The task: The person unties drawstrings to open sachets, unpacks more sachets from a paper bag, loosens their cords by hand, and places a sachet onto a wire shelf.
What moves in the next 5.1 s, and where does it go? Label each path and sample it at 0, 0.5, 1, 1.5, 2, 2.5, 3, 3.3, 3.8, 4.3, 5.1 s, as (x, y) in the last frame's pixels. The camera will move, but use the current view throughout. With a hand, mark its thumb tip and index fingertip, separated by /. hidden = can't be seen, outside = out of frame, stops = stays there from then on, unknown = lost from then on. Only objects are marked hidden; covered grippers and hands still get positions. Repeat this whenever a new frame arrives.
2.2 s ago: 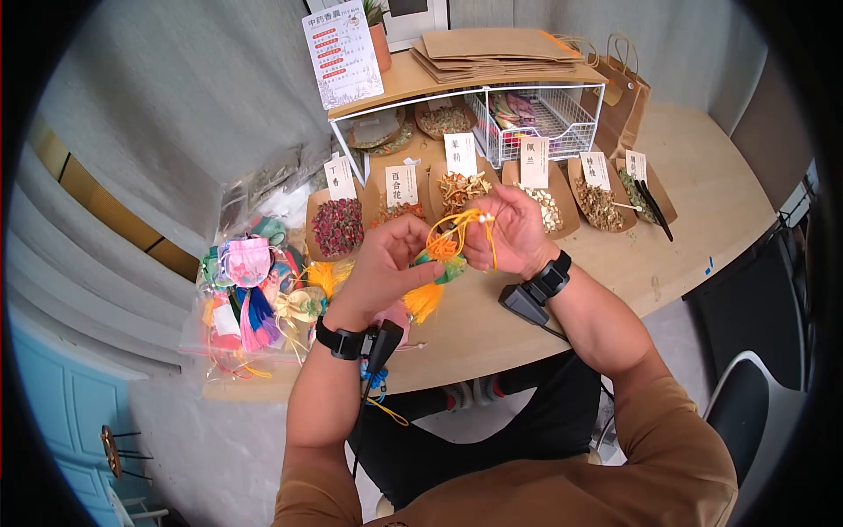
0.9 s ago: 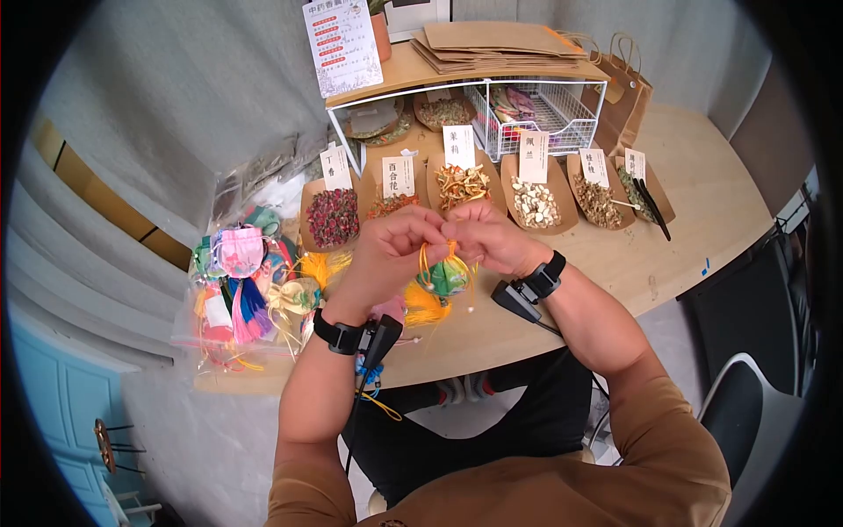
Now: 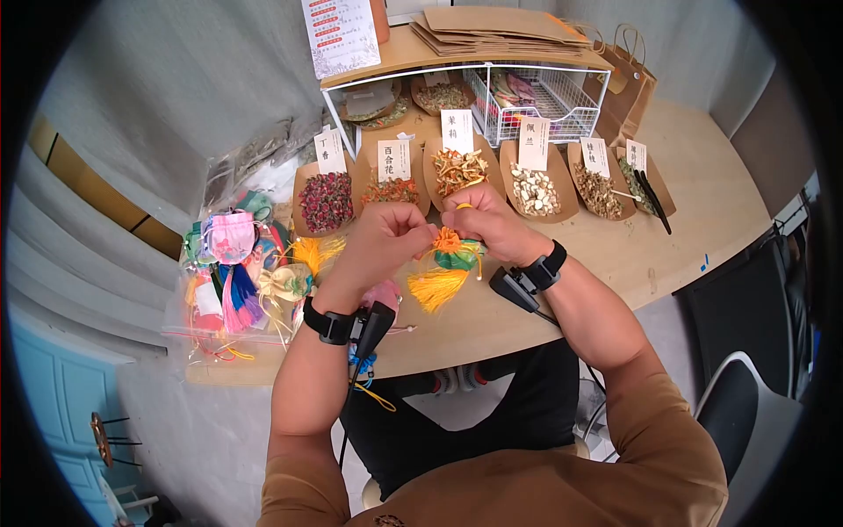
green and yellow tasseled sachet: (453, 254) (451, 257) (446, 265) (451, 261) (452, 259) (450, 253) (458, 245) (454, 249) (450, 248) (440, 247) (421, 216)
left hand: (430, 229)/(429, 241) (422, 245)/(423, 252) (417, 251)/(417, 257) (427, 258)/(421, 262) (426, 260)/(415, 266) (420, 248)/(408, 249) (418, 254)/(437, 246) (425, 259)/(439, 252) (428, 268)/(437, 263) (416, 254)/(423, 245) (397, 217)/(402, 207)
right hand: (444, 217)/(462, 236) (439, 236)/(464, 239) (456, 247)/(476, 246) (448, 245)/(459, 251) (453, 243)/(467, 246) (456, 235)/(471, 238) (466, 223)/(478, 226) (473, 239)/(486, 235) (467, 232)/(475, 234) (450, 218)/(471, 224) (438, 212)/(428, 219)

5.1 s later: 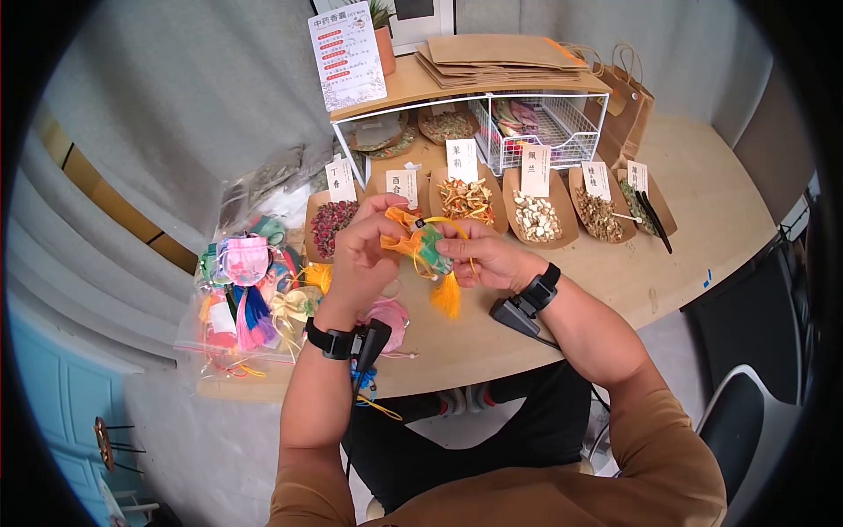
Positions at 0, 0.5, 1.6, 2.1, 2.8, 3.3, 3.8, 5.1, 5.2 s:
green and yellow tasseled sachet: (424, 246) (420, 235) (427, 222) (432, 207) (412, 202) (394, 191) (386, 187) stops
left hand: (402, 247)/(405, 238) (403, 232)/(393, 222) (401, 211)/(409, 210) (404, 206)/(413, 203) (387, 209)/(395, 204) (387, 210)/(389, 211) (380, 205)/(382, 205) (370, 202)/(384, 200) (371, 202)/(385, 202)
right hand: (440, 242)/(431, 249) (441, 247)/(427, 239) (442, 247)/(427, 221) (449, 225)/(437, 205) (432, 207)/(430, 190) (411, 186)/(414, 175) (406, 176)/(409, 170) (405, 196)/(404, 170) (406, 196)/(405, 168)

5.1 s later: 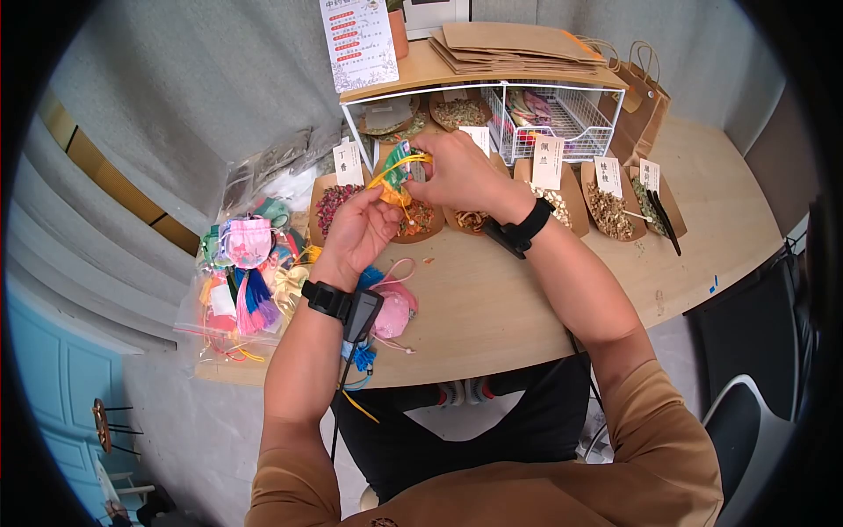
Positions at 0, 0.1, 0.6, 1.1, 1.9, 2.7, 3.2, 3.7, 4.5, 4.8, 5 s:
left hand: (378, 186)/(392, 185) (378, 186)/(392, 187) (381, 189)/(389, 192) (384, 189)/(384, 177) (381, 188)/(388, 179) (382, 187)/(384, 179) (384, 187)/(383, 181) (380, 186)/(381, 180) stops
right hand: (414, 181)/(413, 155) (415, 181)/(415, 153) (424, 180)/(426, 151) (424, 181)/(432, 158) (421, 185)/(425, 164) (423, 182)/(424, 164) (426, 173)/(425, 165) (434, 176)/(434, 170) (419, 176)/(421, 171) (418, 171)/(426, 164) (416, 174)/(428, 167)

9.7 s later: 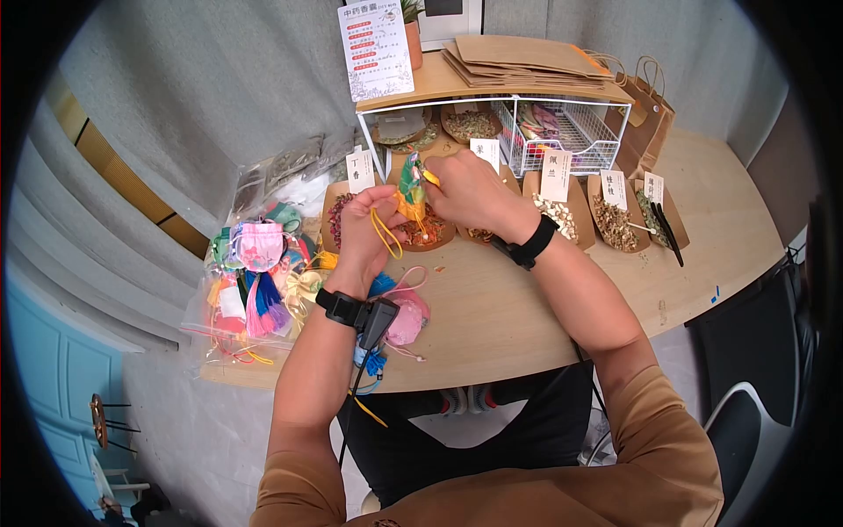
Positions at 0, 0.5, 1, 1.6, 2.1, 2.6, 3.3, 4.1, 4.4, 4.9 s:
green and yellow tasseled sachet: (411, 184) (411, 179) (410, 176) (413, 165) (410, 172) (410, 176) (406, 186) (404, 190) (405, 180) (409, 178)
left hand: (392, 196)/(391, 191) (388, 192)/(389, 188) (371, 184)/(381, 187) (340, 187)/(370, 191) (375, 188)/(385, 187) (391, 196)/(384, 188) (396, 193)/(393, 191) (401, 199)/(401, 188) (389, 192)/(390, 184) (394, 193)/(396, 185)
right hand: (436, 185)/(437, 180) (434, 180)/(435, 175) (432, 176)/(434, 170) (435, 164)/(439, 163) (430, 171)/(434, 167) (444, 180)/(440, 170) (429, 189)/(425, 176) (414, 197)/(417, 189) (423, 185)/(430, 178) (424, 183)/(432, 181)

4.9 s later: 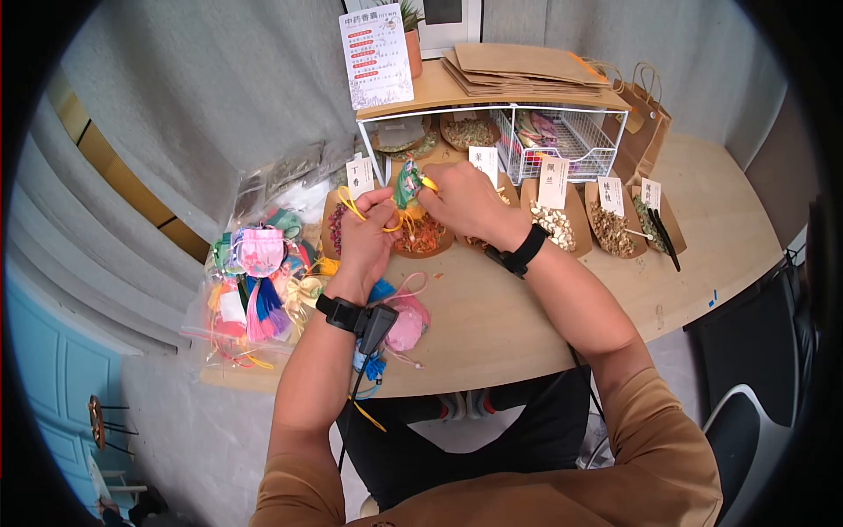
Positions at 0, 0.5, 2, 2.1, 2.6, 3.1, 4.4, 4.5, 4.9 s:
left hand: (393, 200)/(395, 193) (398, 206)/(395, 191) (392, 202)/(389, 189) (391, 202)/(388, 188) (393, 204)/(389, 186) (401, 209)/(388, 186) (390, 206)/(377, 187) (391, 206)/(379, 188) (393, 205)/(386, 189)

